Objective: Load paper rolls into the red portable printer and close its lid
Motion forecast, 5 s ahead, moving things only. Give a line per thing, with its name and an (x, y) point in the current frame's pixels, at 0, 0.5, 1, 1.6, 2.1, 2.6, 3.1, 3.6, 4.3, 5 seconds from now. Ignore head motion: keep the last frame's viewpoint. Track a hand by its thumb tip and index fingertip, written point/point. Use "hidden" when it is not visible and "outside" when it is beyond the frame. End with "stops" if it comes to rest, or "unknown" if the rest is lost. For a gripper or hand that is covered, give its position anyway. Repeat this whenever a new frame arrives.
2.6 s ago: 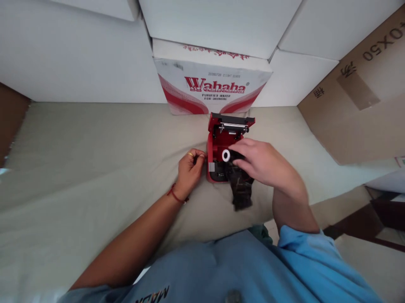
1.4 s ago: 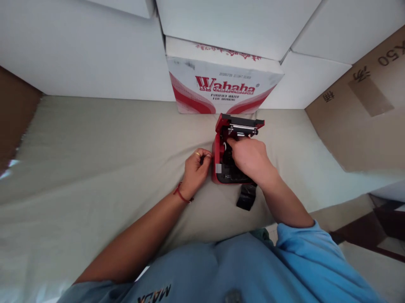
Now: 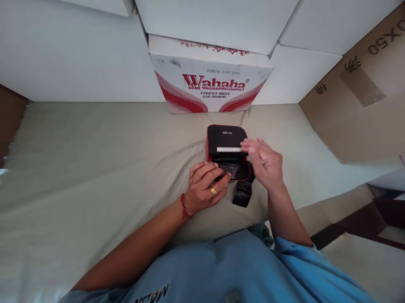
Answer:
black paper roll with white core: hidden hidden hidden (226, 147) (222, 149) (281, 166) (262, 156) stops
black paper roll with white core: (244, 187) (244, 187) (244, 187) (244, 187) (244, 187) (244, 187) (252, 171) (247, 172) (222, 148) (225, 152)
left hand: (223, 182)/(234, 179) (205, 164)/(215, 161) (210, 164)/(198, 134) (209, 162)/(205, 139) (209, 159)/(206, 142) (207, 157)/(205, 143) (207, 157)/(205, 144) (203, 155)/(202, 144) (224, 182)/(233, 173) (224, 187)/(236, 185)
right hand: (249, 148)/(237, 148) (243, 161)/(232, 157) (243, 186)/(232, 182) (243, 158)/(232, 150) (227, 150)/(224, 146) (279, 165)/(276, 162) (253, 172)/(250, 164) (259, 175)/(249, 161) (228, 148)/(223, 144) (250, 126)/(237, 125)

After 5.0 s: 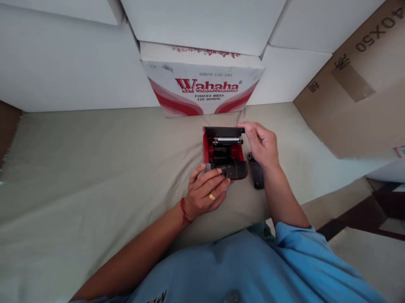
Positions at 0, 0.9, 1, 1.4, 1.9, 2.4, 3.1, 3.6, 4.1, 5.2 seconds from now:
black paper roll with white core: (254, 158) (254, 158) (254, 158) (254, 158) (254, 158) (254, 158) (254, 158) (254, 158) (254, 158) (234, 160)
black paper roll with white core: (221, 153) hidden hidden hidden hidden hidden (225, 151) (261, 159) (275, 173) (280, 165)
left hand: (223, 189)/(234, 186) (209, 170)/(193, 142) (210, 170)/(194, 139) (212, 170)/(198, 139) (200, 162)/(211, 155) (210, 169)/(200, 139) (210, 169)/(203, 140) (210, 169)/(205, 140) (209, 169)/(203, 141) (208, 163)/(205, 142)
right hand: (245, 126)/(233, 126) (229, 173)/(230, 151) (230, 173)/(230, 151) (231, 173)/(229, 151) (233, 170)/(230, 153) (232, 187)/(222, 177) (231, 148)/(225, 147) (261, 163)/(261, 155) (265, 158)/(259, 151) (231, 160)/(230, 152)

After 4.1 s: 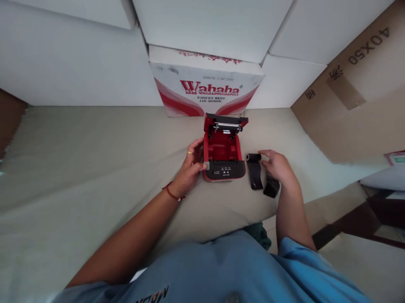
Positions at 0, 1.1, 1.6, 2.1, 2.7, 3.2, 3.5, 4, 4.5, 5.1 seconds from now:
black paper roll with white core: (253, 157) (232, 160) (238, 158) (222, 149) (220, 153) (220, 153) hidden hidden hidden hidden
black paper roll with white core: (272, 175) (276, 166) stops
left hand: (208, 167)/(204, 140) (208, 162)/(205, 141) (208, 160)/(206, 142) (207, 160)/(205, 142) (211, 176)/(213, 157) (219, 185)/(231, 179) (219, 186)/(228, 181) (214, 178)/(219, 166) (210, 168)/(198, 134) (208, 164)/(210, 154)
right hand: (262, 160)/(257, 153) (230, 160)/(229, 152) (238, 157)/(228, 154) (224, 148)/(219, 143) (238, 136)/(233, 137) (243, 130)/(232, 128) (240, 155)/(228, 152) (233, 170)/(226, 154) (233, 172)/(226, 154) (232, 172)/(226, 158)

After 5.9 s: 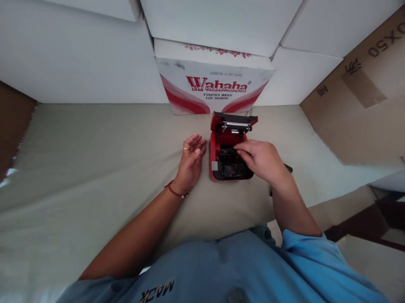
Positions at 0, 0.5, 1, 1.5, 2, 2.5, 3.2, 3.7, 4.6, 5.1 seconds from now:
black paper roll with white core: (230, 154) (226, 149) (261, 168) (249, 195) stops
black paper roll with white core: (288, 169) (288, 169) (288, 169) (286, 169) (255, 160) (226, 146) (231, 150) stops
left hand: (200, 150)/(198, 137) (201, 147)/(201, 143) (204, 154)/(198, 154) (211, 152)/(193, 164) (212, 153)/(194, 164) (210, 153)/(197, 162) (227, 180)/(233, 180) (224, 178)/(231, 180) (215, 163)/(211, 149) (215, 164)/(199, 134)
right hand: (239, 150)/(231, 149) (236, 152)/(231, 148) (266, 166)/(262, 163) (284, 173)/(280, 167) (254, 165)/(245, 155) (228, 147)/(221, 140) (246, 185)/(238, 170) (257, 128)/(239, 124) (250, 170)/(235, 162) (248, 185)/(239, 178)

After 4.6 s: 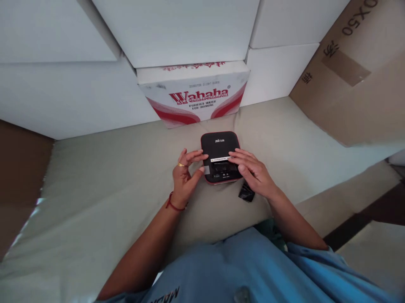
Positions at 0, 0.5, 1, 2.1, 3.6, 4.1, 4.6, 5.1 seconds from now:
black paper roll with white core: (247, 190) (247, 190) (247, 190) (247, 190) (219, 150) stops
black paper roll with white core: (218, 152) (218, 152) (218, 152) (277, 151) (276, 157) stops
left hand: (206, 167)/(201, 154) (207, 168)/(189, 142) (200, 163)/(193, 146) (199, 163)/(195, 163) (202, 164)/(201, 166) (204, 173)/(205, 168) (219, 182)/(227, 179) (221, 182)/(227, 181)
right hand: (238, 168)/(225, 163) (241, 182)/(231, 177) (238, 156)/(228, 157) (275, 153)/(276, 147) (222, 150)/(216, 145) (233, 182)/(221, 177) (244, 129)/(238, 117) (238, 152)/(227, 154)

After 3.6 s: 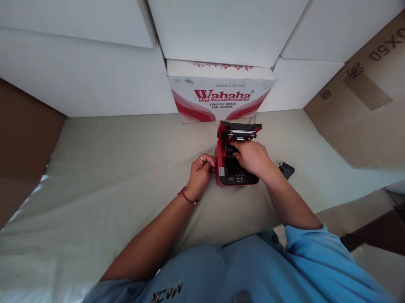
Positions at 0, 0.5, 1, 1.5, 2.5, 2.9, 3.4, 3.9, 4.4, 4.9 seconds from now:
black paper roll with white core: (232, 152) (235, 155) (235, 155) (235, 155) (235, 155) (235, 155) (235, 155) (235, 155) (233, 155) (236, 160)
left hand: (214, 164)/(213, 167) (218, 175)/(221, 169) (231, 185)/(241, 184) (232, 185)/(240, 186) (210, 163)/(219, 161) (225, 174)/(211, 142) (223, 170)/(208, 142) (214, 162)/(211, 148) (211, 157)/(212, 152) (210, 156)/(212, 152)
right hand: (236, 153)/(229, 147) (246, 188)/(235, 180) (268, 137)/(260, 124) (257, 159)/(243, 158) (241, 178)/(238, 163) (249, 193)/(242, 182) (277, 194)/(264, 183) (250, 154)/(245, 157) (240, 156)/(235, 154) (248, 153)/(240, 153)

